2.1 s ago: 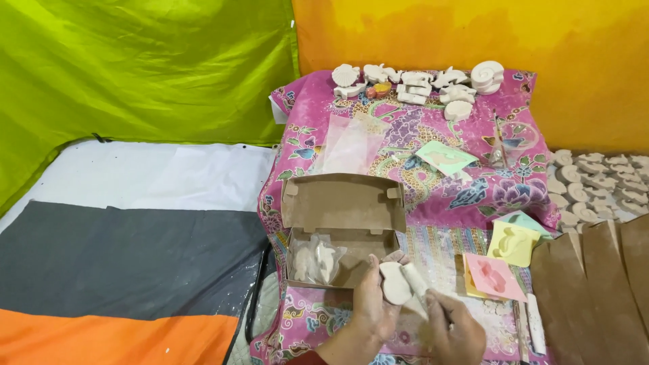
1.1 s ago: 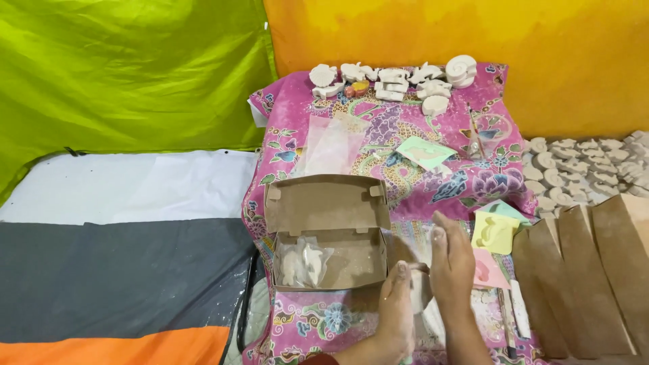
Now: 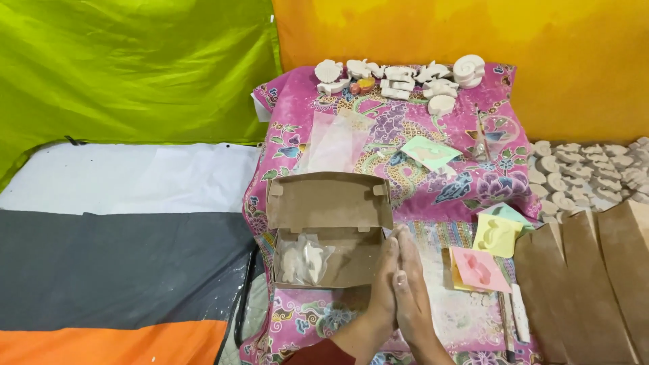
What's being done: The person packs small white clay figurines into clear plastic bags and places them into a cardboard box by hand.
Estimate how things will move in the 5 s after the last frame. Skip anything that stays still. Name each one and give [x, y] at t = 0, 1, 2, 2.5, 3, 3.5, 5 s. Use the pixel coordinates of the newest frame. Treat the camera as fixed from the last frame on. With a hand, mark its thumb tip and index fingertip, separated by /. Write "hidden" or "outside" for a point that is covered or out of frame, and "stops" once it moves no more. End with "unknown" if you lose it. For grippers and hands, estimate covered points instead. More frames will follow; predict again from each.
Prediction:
round white clay figurine: [404, 278] [404, 268] [429, 266] [393, 251] [353, 242] [321, 235] [423, 266]
clear plastic bag: [346, 140] [346, 140] [346, 140] [346, 140] [348, 141] [338, 127] [376, 240]
left hand: [387, 241]/[401, 229] [412, 253]/[430, 235] [421, 260]/[429, 255] [383, 250]/[383, 230] unknown
right hand: [401, 271]/[403, 232] [399, 284]/[409, 264] [431, 275]/[437, 239] [414, 238]/[409, 225] [372, 120]/[369, 124] [364, 107]/[363, 107] [431, 267]/[420, 249]

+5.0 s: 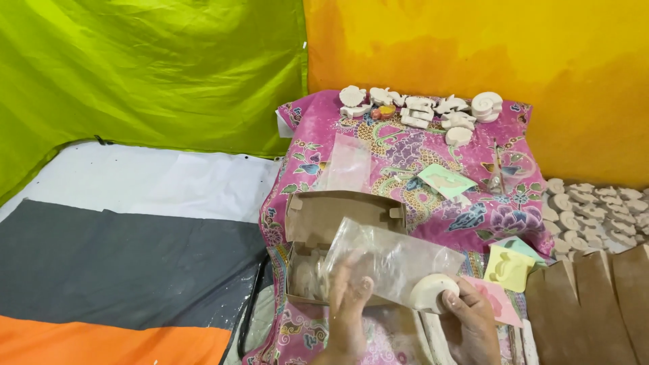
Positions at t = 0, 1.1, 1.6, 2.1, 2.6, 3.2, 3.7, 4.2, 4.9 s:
round white clay figurine: [434, 293] [478, 294] [465, 329] [450, 334] [441, 329] [431, 342] [477, 300] [456, 281] hidden
clear plastic bag: [390, 264] [420, 295] [421, 293] [415, 301] [410, 313] [411, 310] [417, 301] [423, 306] [410, 310]
left hand: [366, 280]/[358, 247] [411, 294]/[397, 279] [412, 292]/[397, 294] [408, 289]/[400, 298] [406, 304]/[415, 294] [408, 308]/[403, 297] [392, 280]/[400, 273] [400, 288]/[414, 276] [417, 293]/[415, 284]
right hand: [443, 295]/[431, 276] [479, 298]/[477, 290] [442, 328]/[447, 315] [424, 332]/[430, 321] [420, 331]/[422, 312] [415, 332]/[418, 316] [503, 287]/[460, 268] [454, 295]/[481, 269] [423, 289]/[424, 279]

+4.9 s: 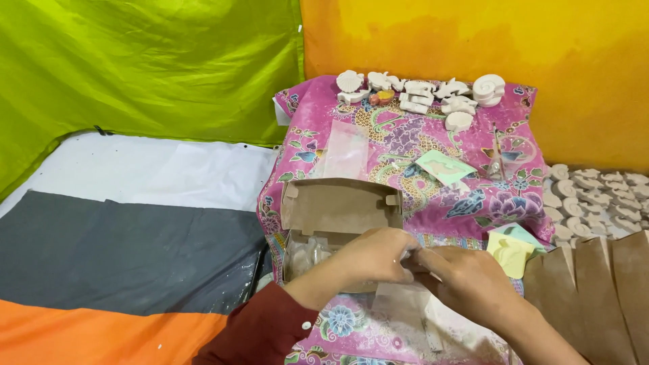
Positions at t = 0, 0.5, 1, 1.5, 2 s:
round white clay figurine: hidden hidden hidden [405, 269] [379, 298]
clear plastic bag: [403, 294] [402, 274] [399, 246] [430, 245] [398, 269]
left hand: [410, 277]/[409, 269] [411, 254]/[431, 251] [417, 228]/[423, 229] [405, 293]/[385, 210] [390, 317]/[375, 307]
right hand: [418, 274]/[418, 264] [423, 263]/[429, 252] [407, 285]/[413, 244] [401, 291]/[414, 257] [453, 298]/[466, 238]

